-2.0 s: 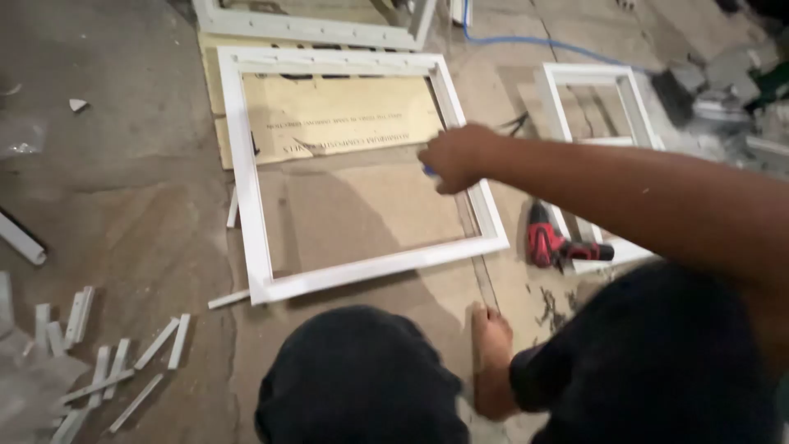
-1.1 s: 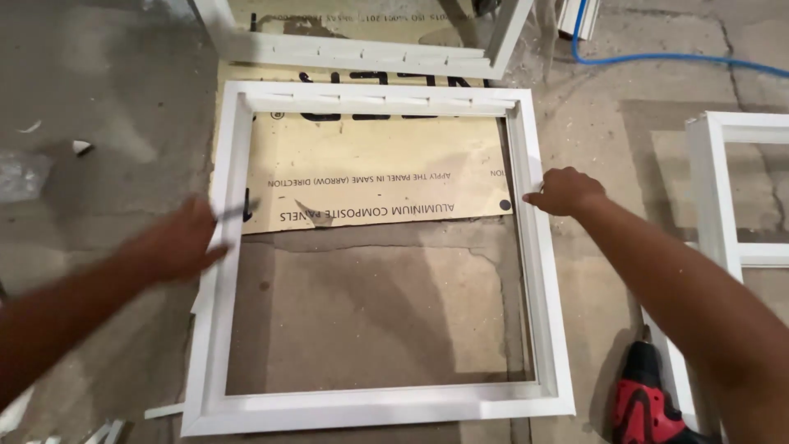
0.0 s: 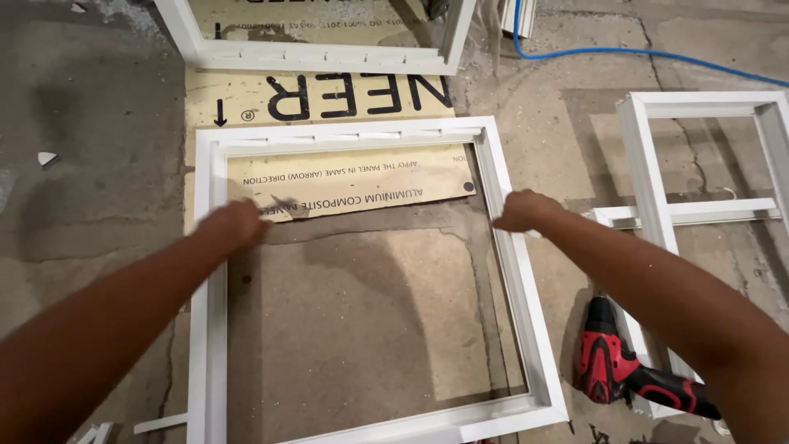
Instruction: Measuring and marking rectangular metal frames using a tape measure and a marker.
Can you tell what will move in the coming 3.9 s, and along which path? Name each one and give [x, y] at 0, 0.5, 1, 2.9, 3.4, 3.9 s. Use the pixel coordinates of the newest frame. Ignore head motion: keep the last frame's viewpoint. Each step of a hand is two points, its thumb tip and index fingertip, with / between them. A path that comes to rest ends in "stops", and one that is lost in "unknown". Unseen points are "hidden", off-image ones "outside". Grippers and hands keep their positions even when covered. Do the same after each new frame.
tape measure: hidden [419, 186] [363, 143] [372, 137] [371, 140] [363, 141]
black marker pen: [276, 207] [345, 271] stops
left hand: [268, 226]/[248, 233] [442, 182]/[421, 178] [372, 154]/[341, 144] unknown
right hand: [493, 227]/[516, 218] [429, 169]/[421, 175] [456, 138]/[451, 127] [511, 125]/[511, 122] stops

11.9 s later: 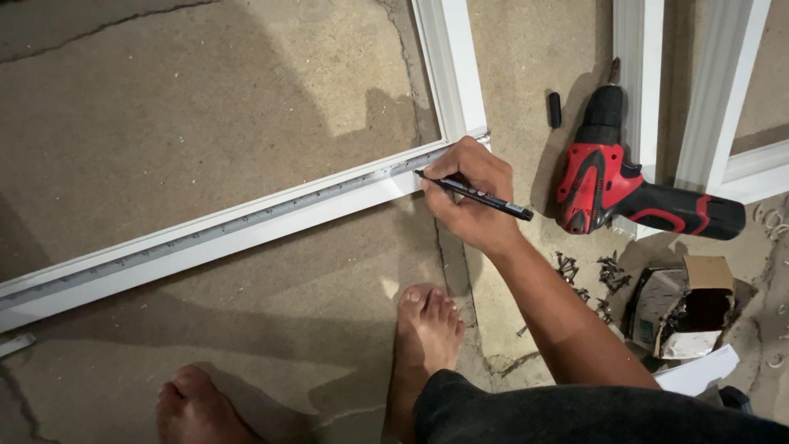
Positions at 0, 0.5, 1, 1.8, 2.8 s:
white rectangular metal frame: [185, 62] [185, 62] outside [123, 120] [123, 120]
black marker pen: [478, 196] [543, 199] [237, 334] outside outside
right hand: [429, 184]/[437, 178] [473, 167]/[473, 163] [208, 344]/[203, 324] outside outside

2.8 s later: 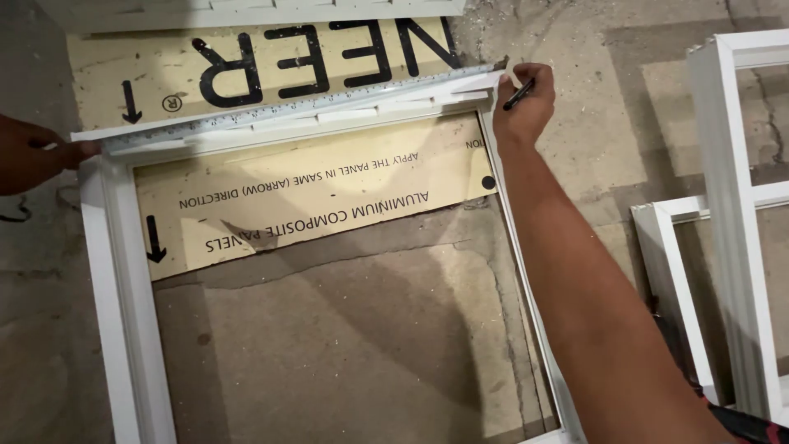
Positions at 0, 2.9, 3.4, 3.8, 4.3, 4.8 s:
tape measure: [290, 109] [275, 119] [279, 120] [280, 117] [289, 140] [347, 247]
black marker pen: [519, 95] [513, 97] [512, 98] [512, 98] [532, 115] [669, 195]
right hand: [508, 75]/[520, 70] [495, 85]/[505, 84] [494, 86]/[504, 85] [493, 87]/[504, 86] [507, 109]/[513, 103] [617, 188]/[620, 183]

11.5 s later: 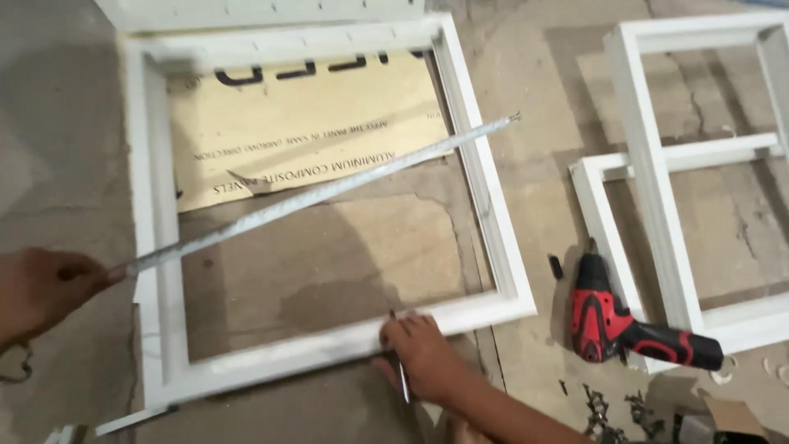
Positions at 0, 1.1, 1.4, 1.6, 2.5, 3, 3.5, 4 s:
white rectangular metal frame: [320, 197] [316, 235] stops
tape measure: [308, 197] [298, 101] [305, 100] [301, 96] stops
black marker pen: [401, 364] [473, 114] [479, 107] [477, 109] [462, 112] stops
left hand: [120, 278]/[98, 288] [130, 123]/[99, 119] [145, 117]/[122, 116] [155, 120]/[129, 119] [153, 119]/[121, 118] [145, 118]/[114, 115] [144, 116]/[110, 109] [138, 113]/[110, 109]
right hand: [380, 370]/[385, 350] [472, 104]/[481, 88] [477, 99]/[488, 80] [476, 103]/[481, 85] [461, 101]/[471, 80] stops

